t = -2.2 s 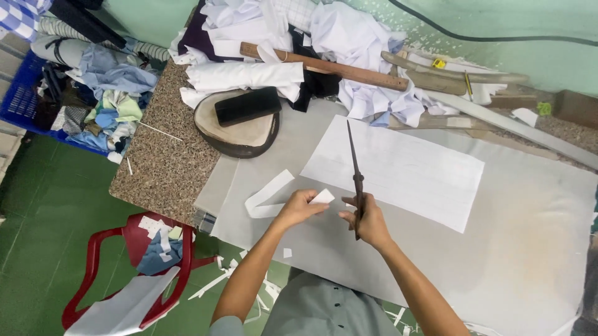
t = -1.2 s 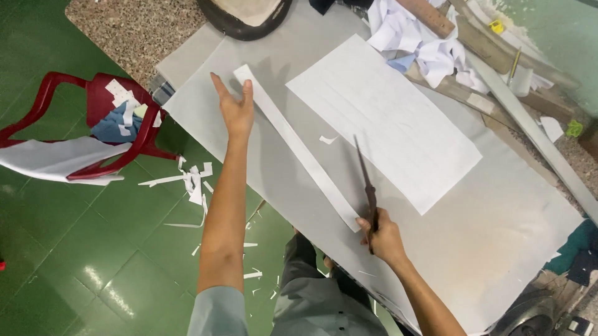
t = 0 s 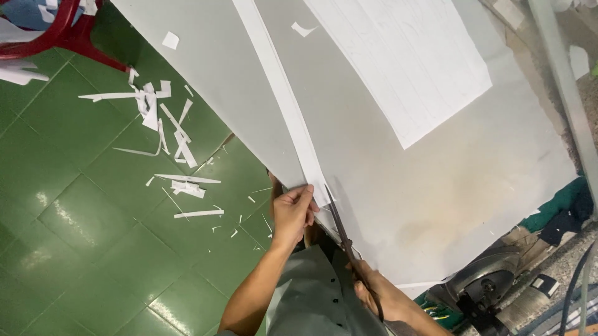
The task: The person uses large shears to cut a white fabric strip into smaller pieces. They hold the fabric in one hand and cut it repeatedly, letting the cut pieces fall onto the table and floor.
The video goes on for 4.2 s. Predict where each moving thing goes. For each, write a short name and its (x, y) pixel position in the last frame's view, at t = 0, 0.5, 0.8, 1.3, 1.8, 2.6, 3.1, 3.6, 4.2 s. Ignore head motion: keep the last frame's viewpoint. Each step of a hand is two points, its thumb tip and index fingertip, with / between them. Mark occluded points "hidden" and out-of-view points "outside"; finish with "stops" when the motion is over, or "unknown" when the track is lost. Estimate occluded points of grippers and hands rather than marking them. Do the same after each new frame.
large dark metal shears: (348, 245) (337, 232) (339, 232) (341, 232) (335, 210) (331, 208) (329, 194) (323, 181) (314, 160)
long white fabric strip: (284, 98) (289, 108) (291, 111) (291, 115) (289, 106) (282, 96) (280, 88) (278, 83) (272, 70)
left hand: (311, 187)/(317, 189) (312, 187)/(317, 190) (313, 187)/(317, 193) (313, 187)/(317, 193) (312, 188)/(315, 200) (301, 146)/(291, 115) (298, 144)/(287, 114) (300, 146)/(287, 114) (274, 87)/(259, 53)
right hand: (353, 283)/(342, 271) (338, 264)/(329, 245) (340, 265)/(336, 259) (341, 264)/(339, 259) (337, 241)/(333, 240) (330, 240)/(329, 237) (329, 225)/(327, 224) (317, 209)/(322, 214) (312, 189)/(313, 194)

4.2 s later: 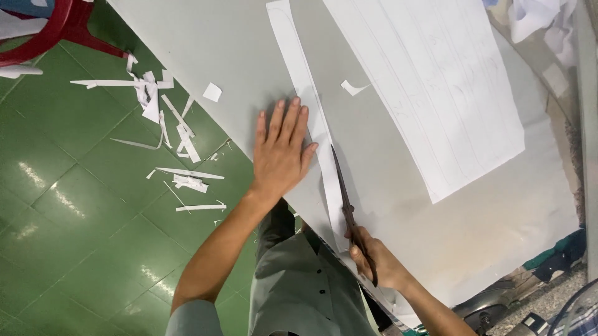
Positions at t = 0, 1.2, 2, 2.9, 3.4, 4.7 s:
large dark metal shears: (349, 212) (341, 181) (340, 197) (337, 191) (333, 171) (329, 145)
long white fabric strip: (317, 126) (311, 115) (312, 136) (311, 132) (311, 128) (307, 131)
left hand: (317, 142)/(305, 108) (316, 137)/(310, 102) (306, 115)/(303, 80) stops
right hand: (350, 249)/(344, 242) (338, 215)/(338, 213) (343, 232)/(338, 229) (334, 225)/(334, 225) (330, 205)/(329, 205) (320, 173)/(327, 184)

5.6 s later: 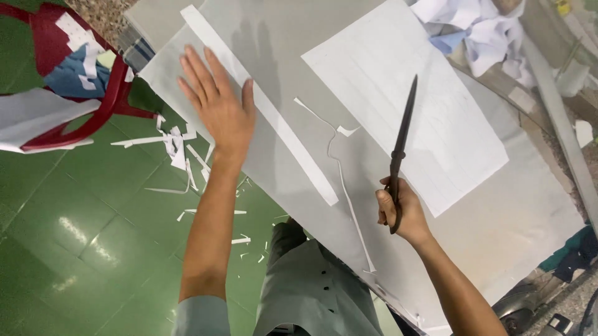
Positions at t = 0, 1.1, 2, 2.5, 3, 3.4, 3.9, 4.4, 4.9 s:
large dark metal shears: (398, 156) (476, 205) (389, 223) (406, 223) (391, 210) (398, 212) (395, 205) (406, 197) (405, 195)
long white fabric strip: (264, 107) (345, 212) (378, 106) (377, 122) (366, 125) (362, 118) (364, 118) (367, 114) (369, 114)
left hand: (248, 73)/(206, 51) (354, 265)/(413, 180) (441, 129)/(454, 107) (440, 148)/(436, 136) (406, 147)/(396, 148) (406, 136)/(397, 141) (409, 135)/(398, 136) (419, 129)/(404, 129) (420, 132)/(410, 128)
right hand: (377, 191)/(381, 187) (382, 240)/(410, 221) (374, 284)/(361, 235) (378, 296)/(367, 237) (346, 261)/(362, 234) (364, 276)/(364, 235) (360, 259)/(364, 234) (359, 254)/(374, 221) (362, 250)/(374, 222)

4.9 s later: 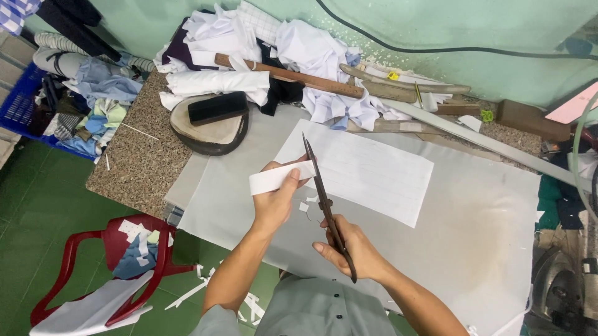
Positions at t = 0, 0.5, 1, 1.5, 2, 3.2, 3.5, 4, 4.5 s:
large dark metal shears: (325, 205) (325, 205) (327, 205) (328, 205) (328, 204) (331, 205) (333, 206) (334, 206) (337, 205)
right hand: (316, 245)/(322, 230) (317, 245)/(323, 230) (318, 249)/(323, 229) (319, 245)/(325, 231) (319, 244)/(325, 229) (325, 242)/(330, 230) (328, 241)/(332, 231) (330, 241)/(334, 232) (333, 240)/(337, 232)

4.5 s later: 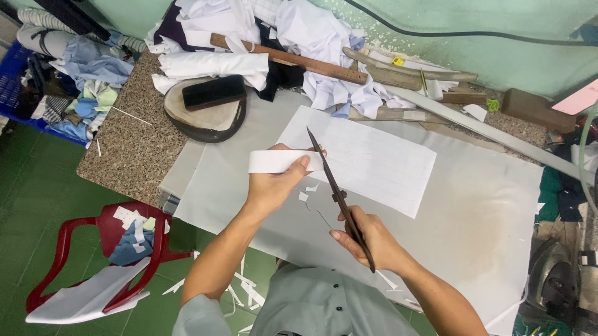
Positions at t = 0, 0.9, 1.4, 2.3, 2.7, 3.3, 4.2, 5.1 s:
large dark metal shears: (340, 197) (343, 197) (345, 198) (349, 199) (349, 200) (351, 202) (351, 203) (375, 153)
long white fabric strip: (284, 161) (285, 157) (284, 157) (285, 155) (284, 155) (284, 154) (284, 152) (308, 173)
left hand: (307, 160)/(302, 165) (308, 162)/(302, 167) (307, 162)/(299, 169) (307, 166)/(299, 171) (307, 168)/(298, 173) (303, 169)/(296, 171) (301, 168)/(293, 171) (344, 190)/(339, 193)
right hand: (335, 233)/(339, 224) (342, 233)/(345, 224) (344, 233)/(348, 224) (350, 233)/(352, 224) (351, 234)/(353, 224) (355, 234)/(356, 226) (358, 234)/(358, 227) (346, 199)/(358, 182)

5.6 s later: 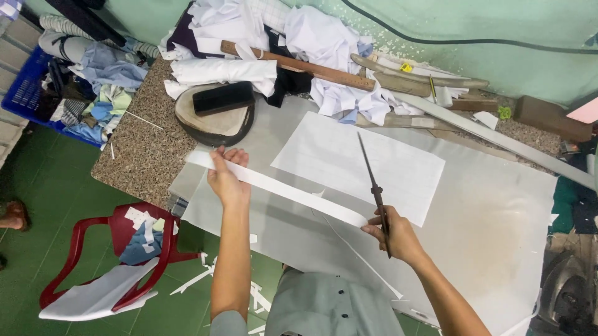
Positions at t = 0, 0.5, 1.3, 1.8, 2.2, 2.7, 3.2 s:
large dark metal shears: (377, 192) (381, 146) (337, 203) stops
long white fabric strip: (278, 188) (335, 209) (323, 196) (317, 180) (314, 175) (312, 171) (310, 172)
left hand: (211, 152)/(224, 147) (344, 230)/(332, 182) (311, 172)/(314, 176) (302, 153)/(304, 162) (301, 157)/(303, 165) stops
right hand: (363, 228)/(376, 216) (344, 199)/(359, 181) (332, 262)/(326, 227) (330, 245)/(334, 230) (329, 243)/(329, 225) stops

